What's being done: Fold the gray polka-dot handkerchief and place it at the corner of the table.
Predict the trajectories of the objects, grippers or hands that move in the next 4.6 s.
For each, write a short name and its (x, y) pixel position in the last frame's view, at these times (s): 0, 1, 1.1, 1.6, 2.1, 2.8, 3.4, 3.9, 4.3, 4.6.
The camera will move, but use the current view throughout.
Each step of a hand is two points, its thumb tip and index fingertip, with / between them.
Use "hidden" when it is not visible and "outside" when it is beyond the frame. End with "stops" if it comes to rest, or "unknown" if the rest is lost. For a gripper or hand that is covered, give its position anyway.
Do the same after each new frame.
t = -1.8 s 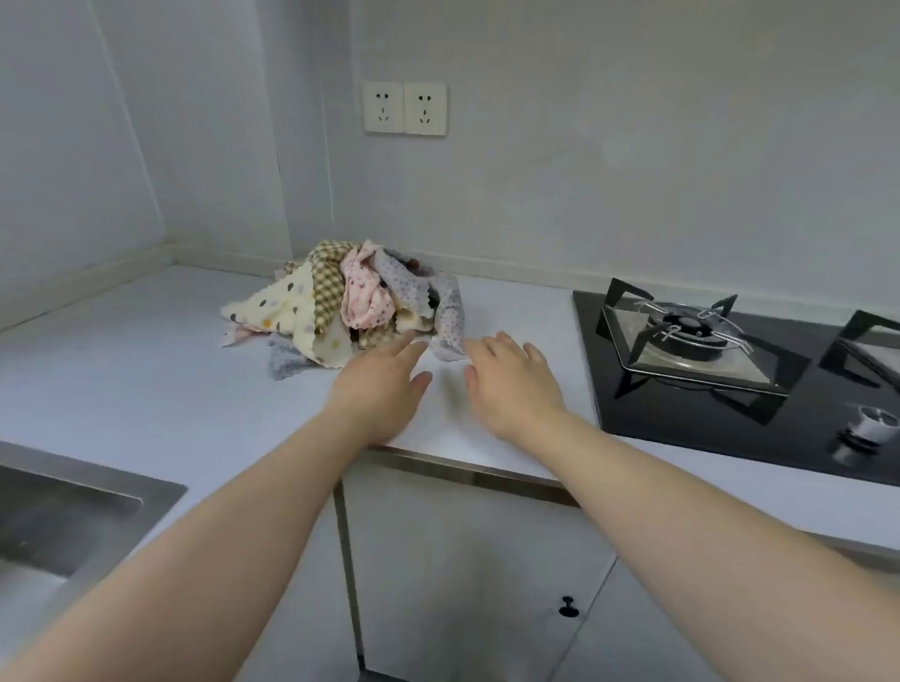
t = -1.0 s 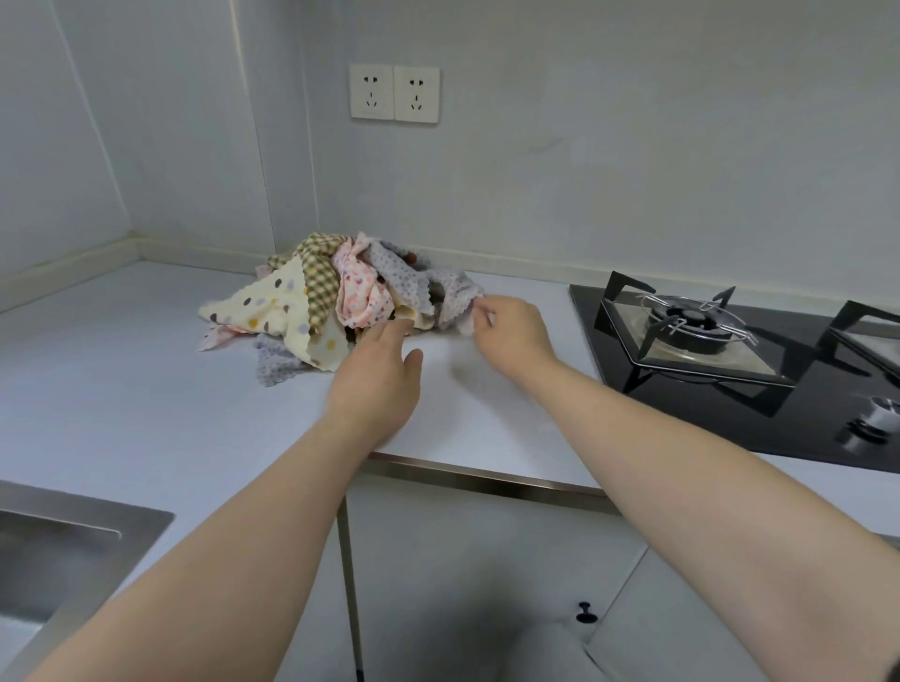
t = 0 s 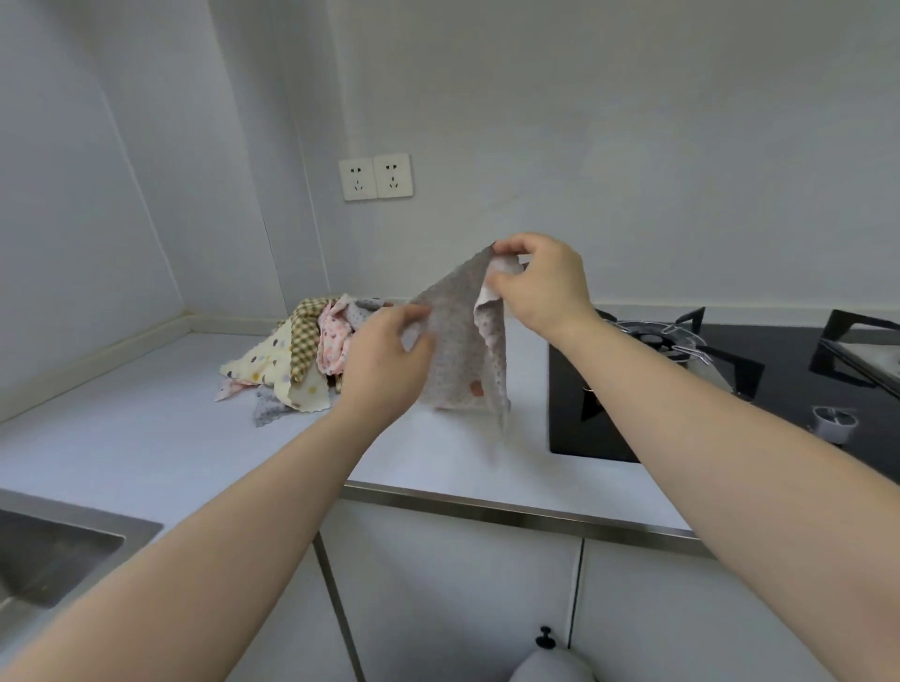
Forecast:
gray polka-dot handkerchief: (461, 337) (453, 455) (460, 450) (451, 403) (457, 410) (449, 415) (450, 417) (455, 419) (458, 412) (461, 420)
left hand: (427, 328)/(426, 307) (391, 342)/(386, 355) (390, 358)/(378, 370) (383, 365)/(383, 367) (392, 434)/(398, 427) (385, 443)/(388, 443) (408, 436)/(387, 451) (427, 395)/(427, 394) (457, 408)/(447, 396) (436, 406)/(417, 387)
right hand: (497, 265)/(492, 251) (517, 371)/(508, 358) (509, 369)/(508, 363) (486, 352)/(484, 355) (518, 402)/(508, 401) (512, 423)/(513, 427) (501, 433)/(515, 430) (481, 394)/(479, 398) (470, 409)/(464, 402) (486, 401)/(494, 386)

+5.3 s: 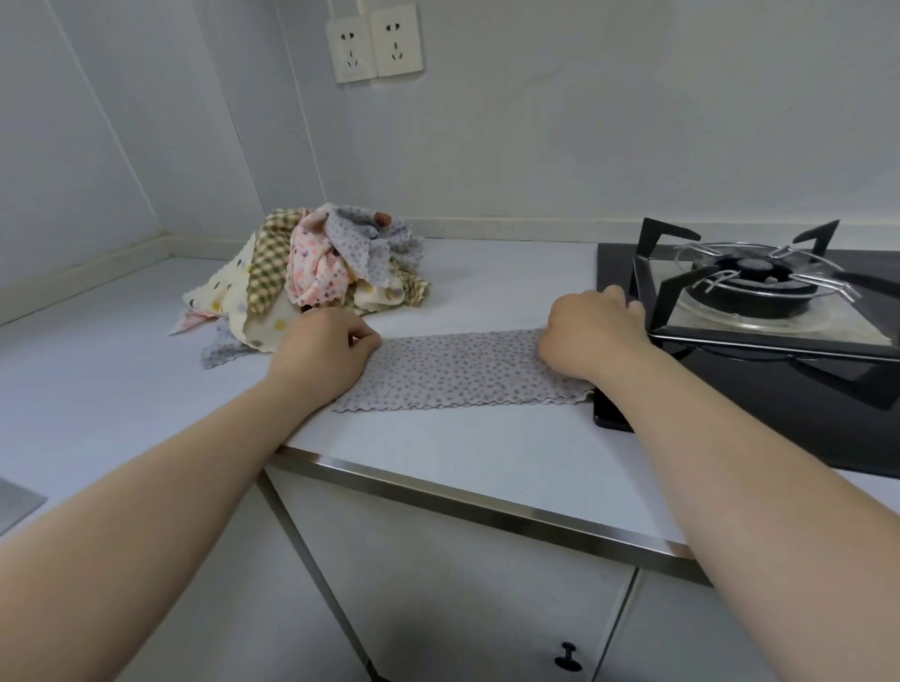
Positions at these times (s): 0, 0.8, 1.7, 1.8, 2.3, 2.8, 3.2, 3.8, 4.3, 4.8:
gray polka-dot handkerchief: (458, 370) (457, 360) (423, 351) (427, 358) (433, 360) (397, 329) (361, 350) (383, 348) (380, 333) (411, 336)
left hand: (375, 333)/(370, 344) (360, 321)/(363, 315) (415, 277)/(397, 260) (420, 277)/(403, 259) (430, 270)/(427, 260) (383, 245)/(369, 232) (374, 267)/(370, 246) (373, 255)/(374, 242) (351, 247)/(352, 236) (353, 254)/(363, 242)
right hand: (559, 331)/(561, 334) (547, 308)/(540, 318) (451, 311)/(441, 309) (447, 300)/(443, 308) (442, 291)/(463, 295) (428, 336)/(471, 343) (404, 380)/(395, 345) (406, 352)/(426, 357) (419, 326)/(414, 312) (448, 282)/(440, 310)

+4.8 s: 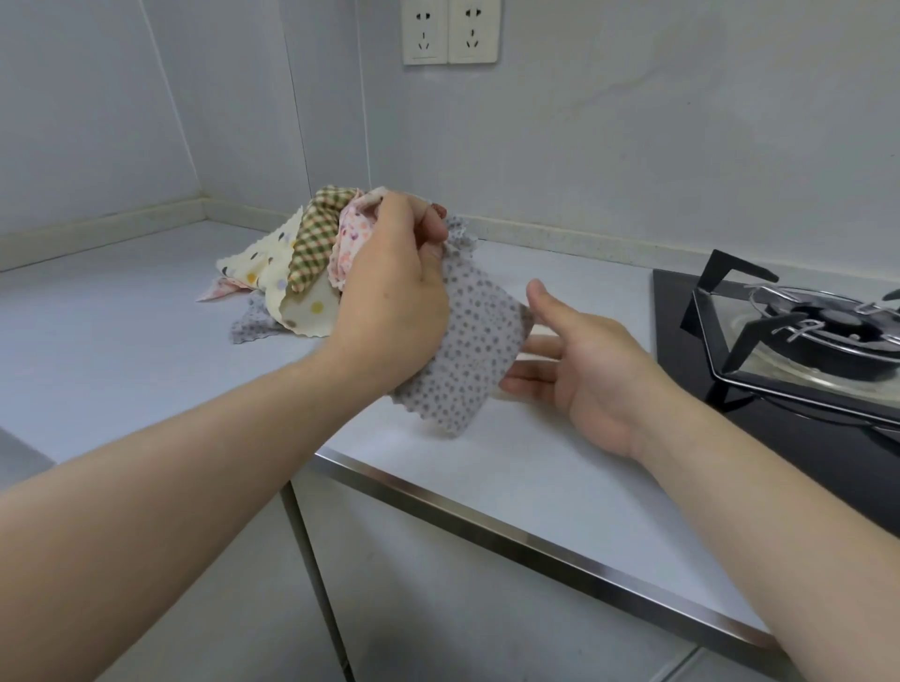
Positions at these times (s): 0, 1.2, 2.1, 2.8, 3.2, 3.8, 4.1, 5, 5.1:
gray polka-dot handkerchief: (468, 343) (444, 336) (442, 328) (458, 327) (475, 331) (506, 343) (507, 343) (519, 373) (522, 378)
left hand: (420, 244)/(435, 232) (399, 277)/(411, 295) (395, 281)/(394, 287) (396, 250)/(385, 266) (421, 244)/(421, 285) (468, 252)/(463, 286) (461, 268)/(481, 308) (473, 313)/(473, 349) (472, 321)/(467, 359)
right hand: (518, 290)/(501, 318) (487, 314)/(488, 304) (492, 346)/(475, 312) (531, 356)/(512, 305) (535, 345)/(516, 308) (558, 264)/(548, 317) (570, 254)/(568, 312) (564, 316)/(551, 343) (574, 318)/(562, 347)

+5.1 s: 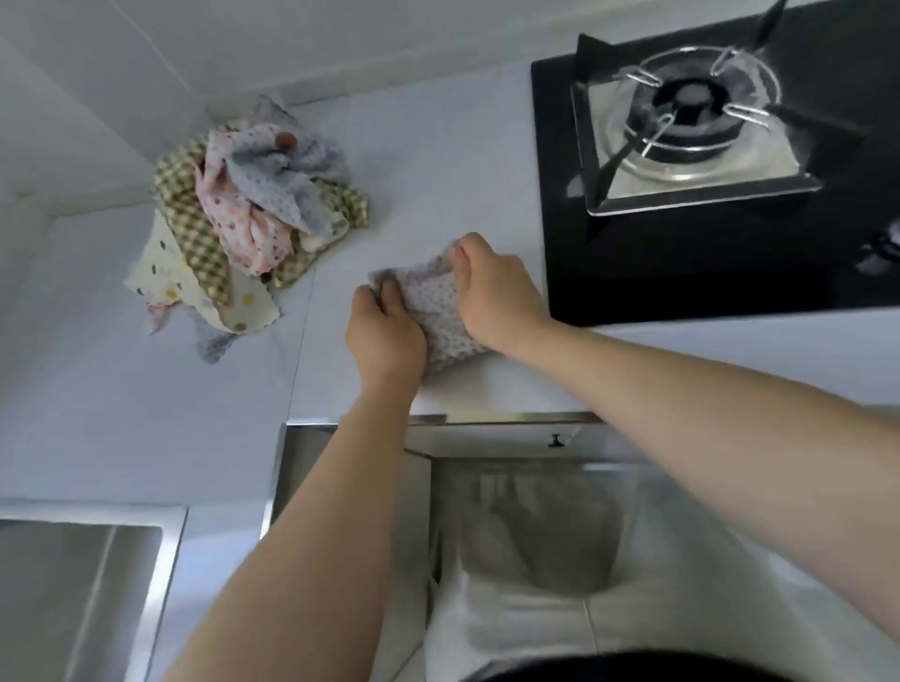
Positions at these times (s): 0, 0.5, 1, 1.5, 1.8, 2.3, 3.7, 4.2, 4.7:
gray polka-dot handkerchief: (436, 309) outside outside outside outside outside outside outside outside
left hand: (378, 280)/(391, 309) outside outside outside outside outside outside outside outside
right hand: (453, 247)/(455, 269) outside unknown

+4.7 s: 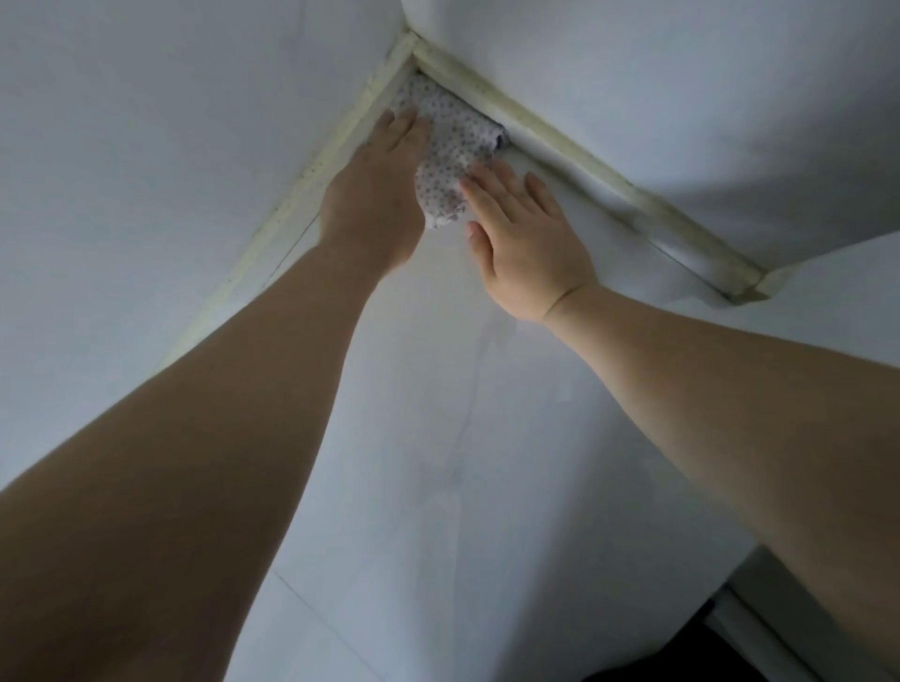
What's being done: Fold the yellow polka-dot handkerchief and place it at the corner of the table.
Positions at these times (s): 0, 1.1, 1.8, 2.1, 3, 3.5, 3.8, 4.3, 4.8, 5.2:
left hand: (380, 189)/(414, 98) outside outside outside outside outside outside outside outside outside
right hand: (478, 217)/(476, 174) outside outside outside outside outside outside outside outside outside

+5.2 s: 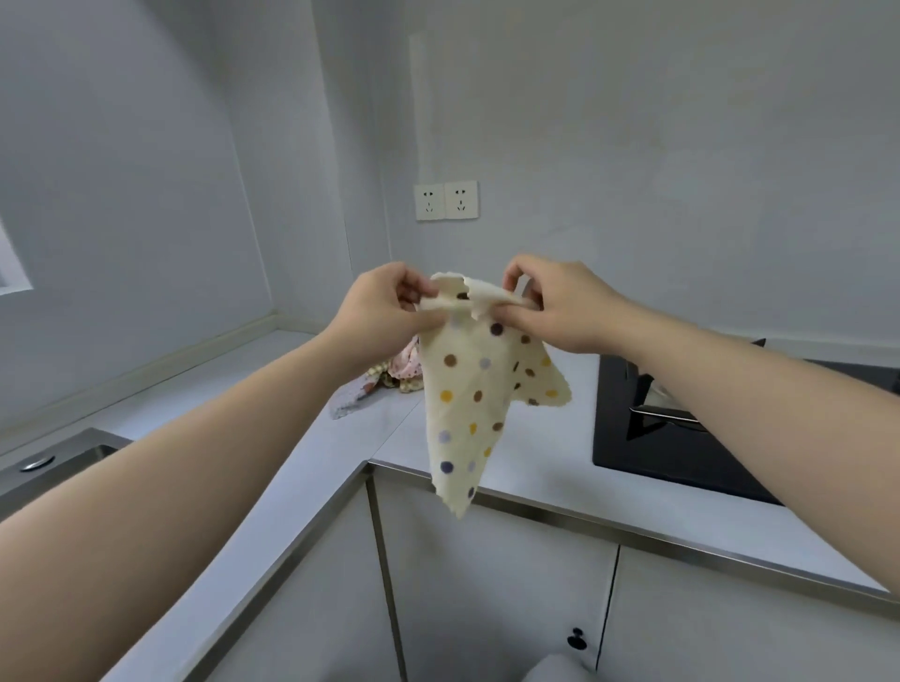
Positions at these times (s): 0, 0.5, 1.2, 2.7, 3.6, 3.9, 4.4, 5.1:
pale yellow polka-dot handkerchief: (481, 375) (487, 368) (509, 339) (502, 428) (508, 435) (501, 421) stops
left hand: (447, 317)/(433, 297) (434, 341)/(413, 332) (464, 306)/(430, 320) (430, 406)/(424, 413) (451, 404)/(448, 400) (445, 391)/(438, 383) (441, 378)/(440, 369) (440, 380)/(437, 371)
right hand: (494, 311)/(506, 299) (509, 284)/(520, 302) (528, 268)/(543, 288) (569, 441)/(559, 438) (553, 403)/(555, 404) (545, 392)/(554, 390) (548, 403)/(551, 369) (546, 395)/(545, 367)

